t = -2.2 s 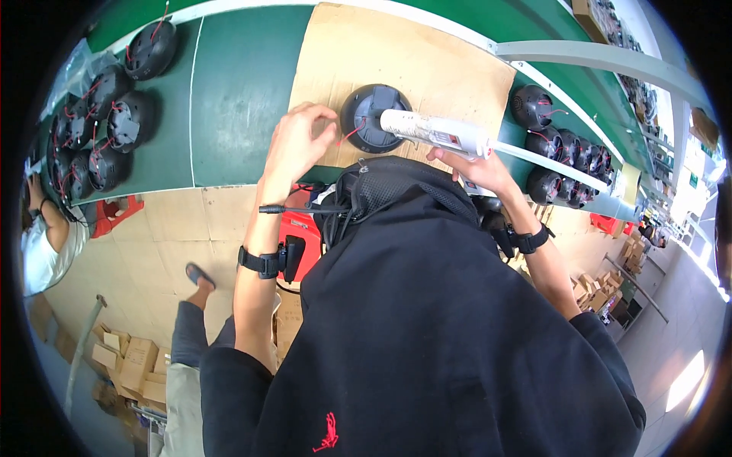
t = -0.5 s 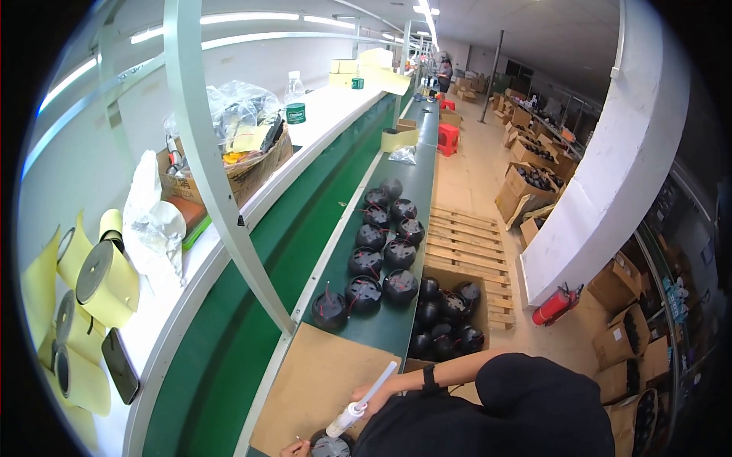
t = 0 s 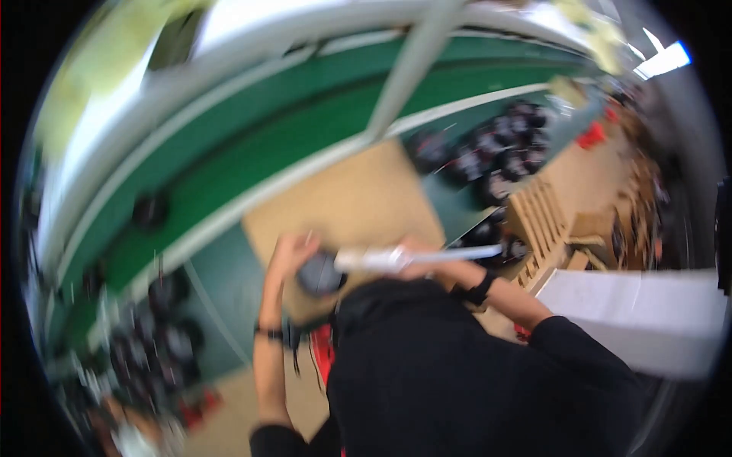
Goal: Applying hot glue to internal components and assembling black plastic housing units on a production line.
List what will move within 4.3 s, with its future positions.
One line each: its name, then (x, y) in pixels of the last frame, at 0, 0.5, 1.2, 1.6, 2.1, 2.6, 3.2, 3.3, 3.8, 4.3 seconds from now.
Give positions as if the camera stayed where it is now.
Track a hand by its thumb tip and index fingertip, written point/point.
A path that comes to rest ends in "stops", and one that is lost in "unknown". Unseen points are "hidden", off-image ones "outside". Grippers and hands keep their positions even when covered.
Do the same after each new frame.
white hot glue gun: (375, 259) (369, 260) (361, 257) (358, 257) (360, 256) (361, 256) (359, 252) (358, 252) (363, 251) (356, 257)
round black housing with red wires: (321, 272) (321, 280) (323, 277) (321, 278) (321, 277) (319, 280) stops
left hand: (314, 248)/(313, 250) (321, 243)/(321, 240) (322, 238)/(321, 234) (322, 238)/(321, 234) (322, 239)/(321, 234) (317, 243)/(315, 237) (315, 287)/(313, 287) (315, 287)/(313, 289) (314, 287)/(303, 270) (337, 297)/(297, 263)
right hand: (384, 277)/(384, 270) (376, 275)/(376, 267) (367, 273)/(367, 264) (365, 273)/(363, 262) (367, 272)/(368, 262) (368, 271)/(369, 262) (366, 270)/(367, 258) (365, 269)/(367, 257) (369, 267)/(367, 259) (363, 274)/(367, 264)

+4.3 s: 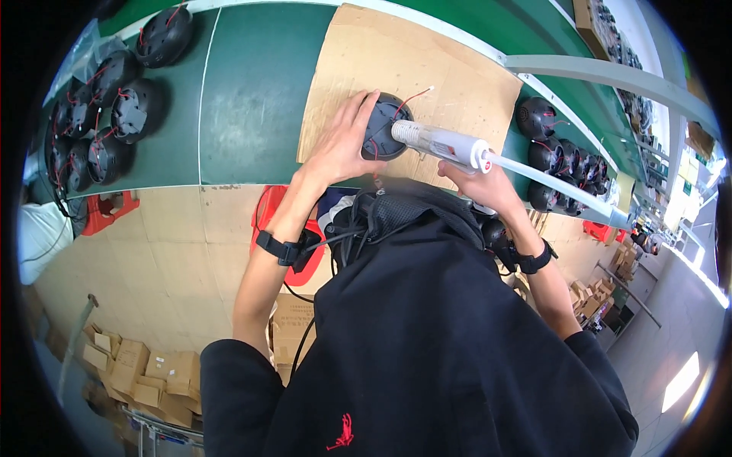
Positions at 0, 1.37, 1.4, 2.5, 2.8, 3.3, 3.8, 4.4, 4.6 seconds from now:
white hot glue gun: (446, 144) (532, 239) (534, 235) (489, 165) (475, 151) (495, 153) (453, 148) (430, 126) (428, 126)
round black housing with red wires: (382, 127) (522, 174) stops
round black housing with red wires: outside outside outside (309, 38) (312, 126) (311, 109) (315, 117) (345, 123) (348, 125)
left hand: (379, 162)/(376, 93) (485, 159)/(520, 132) (480, 148)/(513, 118) (355, 36)/outside (345, 163)/(377, 104) (359, 133)/(350, 121) (350, 129)/(338, 127) (358, 137)/(357, 131) (359, 138)/(358, 133)
right hand: (441, 166)/(445, 158) (519, 249)/(519, 237) (521, 246)/(521, 233) (468, 182)/(470, 179) (459, 169)/(458, 168) (482, 175)/(480, 172) (451, 175)/(442, 154) (429, 150)/(419, 146) (428, 149)/(419, 146)

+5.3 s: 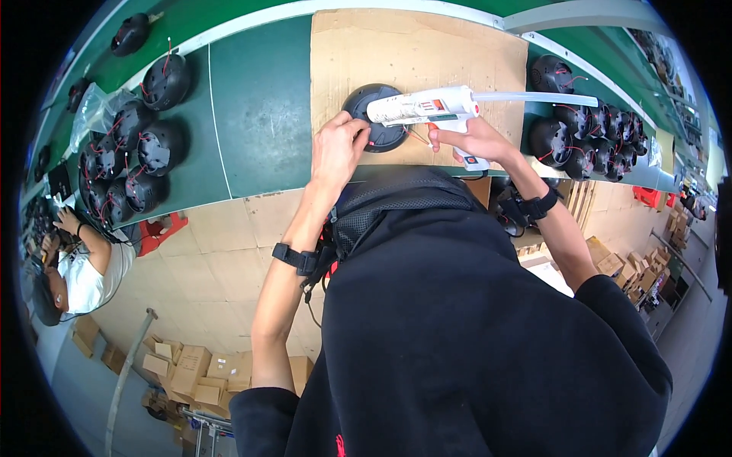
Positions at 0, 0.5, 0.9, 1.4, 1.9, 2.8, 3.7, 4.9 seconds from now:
white hot glue gun: (428, 107) (426, 107) (426, 109) (424, 108) (431, 104) (451, 118) stops
left hand: (365, 131)/(364, 125) (365, 132)/(365, 125) (358, 126)/(353, 124) (351, 101)/(348, 99) (346, 109)/(345, 106) (395, 166)/(399, 157) (398, 168)/(401, 157) (370, 107)/(369, 97)
right hand: (430, 134)/(429, 132) (430, 133)/(426, 129) (431, 136)/(428, 133) (429, 138)/(424, 132) (436, 131)/(430, 126) (460, 145)/(459, 145) (456, 148)/(453, 138) (457, 150)/(453, 138)

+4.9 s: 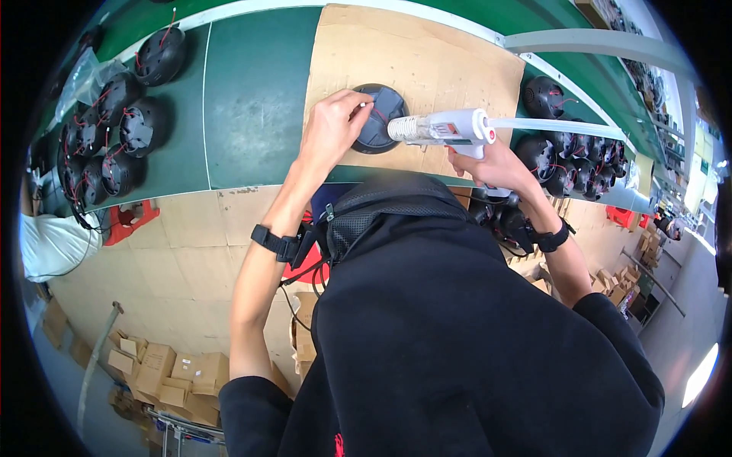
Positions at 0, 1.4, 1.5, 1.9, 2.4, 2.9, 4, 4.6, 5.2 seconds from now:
white hot glue gun: (444, 128) (469, 99) (474, 98) (498, 154) (505, 203) (499, 153) (470, 149) (441, 146) (431, 139)
round black housing with red wires: (375, 118) (377, 117) (377, 114) (391, 113) (516, 79) stops
round black housing with red wires: outside outside outside outside outside outside (406, 68) (391, 93) (328, 88)
left hand: (369, 106)/(370, 96) (369, 153)/(370, 95) (364, 152)/(365, 88) (370, 146)/(382, 74) (490, 93)/(515, 48) outside (328, 142)/(378, 86) (351, 134)/(350, 122) (349, 151)/(360, 139)
right hand: (453, 158)/(448, 147) (462, 128)/(461, 116) (469, 128)/(467, 116) (489, 173)/(490, 160) (488, 212)/(492, 202) (477, 178)/(482, 164) (452, 169)/(457, 155) (439, 172)/(435, 159) (426, 162)/(426, 156)

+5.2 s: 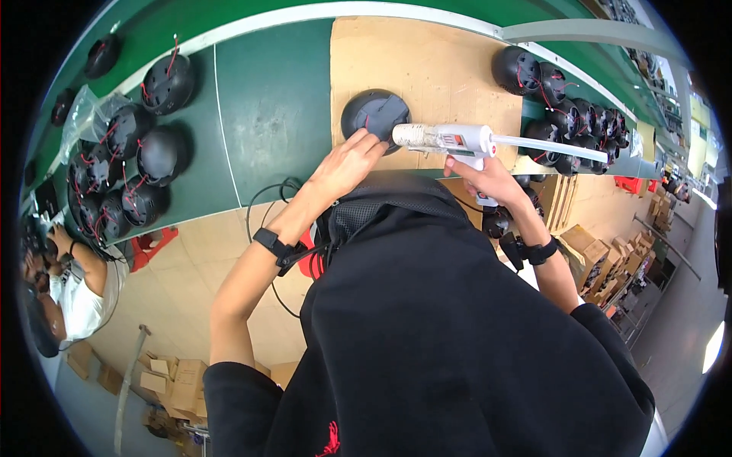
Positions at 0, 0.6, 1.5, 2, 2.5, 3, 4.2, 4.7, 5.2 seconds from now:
white hot glue gun: (448, 139) (444, 134) (447, 133) (447, 134) (446, 133) (452, 133) (431, 115) stops
left hand: (373, 157)/(382, 145) (377, 159)/(384, 148) (375, 140)/(379, 131) (379, 104)/(382, 97) (383, 101)/(387, 93) (371, 120)/(374, 110) (352, 155)/(364, 141) (356, 158)/(368, 144) (358, 158)/(368, 143)
right hand: (447, 162)/(445, 155) (445, 161)/(446, 149) (447, 161)/(450, 151) (448, 162)/(451, 151) (447, 162)/(450, 154) (453, 162)/(452, 151) (434, 143)/(430, 135) stops

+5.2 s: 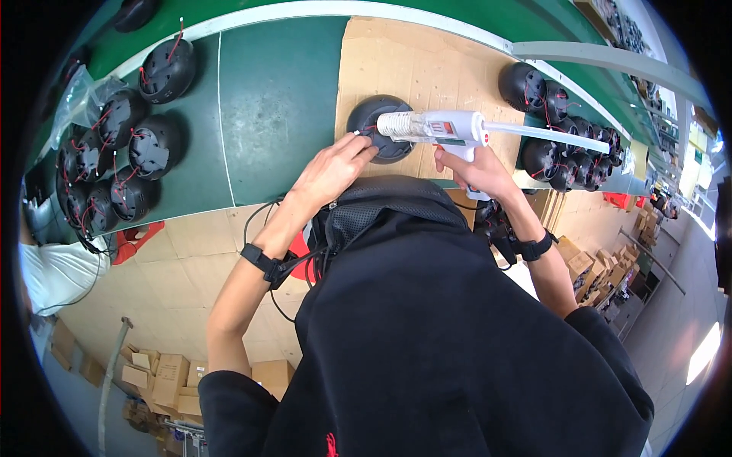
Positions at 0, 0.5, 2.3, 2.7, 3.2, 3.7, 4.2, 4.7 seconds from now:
white hot glue gun: (436, 127) (436, 127) (443, 134) (450, 129) (439, 122) (527, 173) (552, 215) (545, 191)
round black housing with red wires: (381, 129) (380, 129) (381, 130) (381, 128) (379, 126) (401, 134) (525, 147) (527, 146)
left hand: (360, 163)/(371, 149) (359, 164)/(371, 148) (357, 150)/(353, 144) (362, 156)/(355, 125) (362, 166)/(351, 93) (368, 166)/(390, 97) (482, 154)/(520, 118) (413, 120)/(423, 83)
right hand: (437, 156)/(435, 146) (435, 155)/(436, 152) (442, 163)/(438, 148) (448, 156)/(444, 139) (445, 149)/(450, 130) (513, 192)/(517, 177) (539, 224)/(543, 214) (530, 208)/(533, 196)

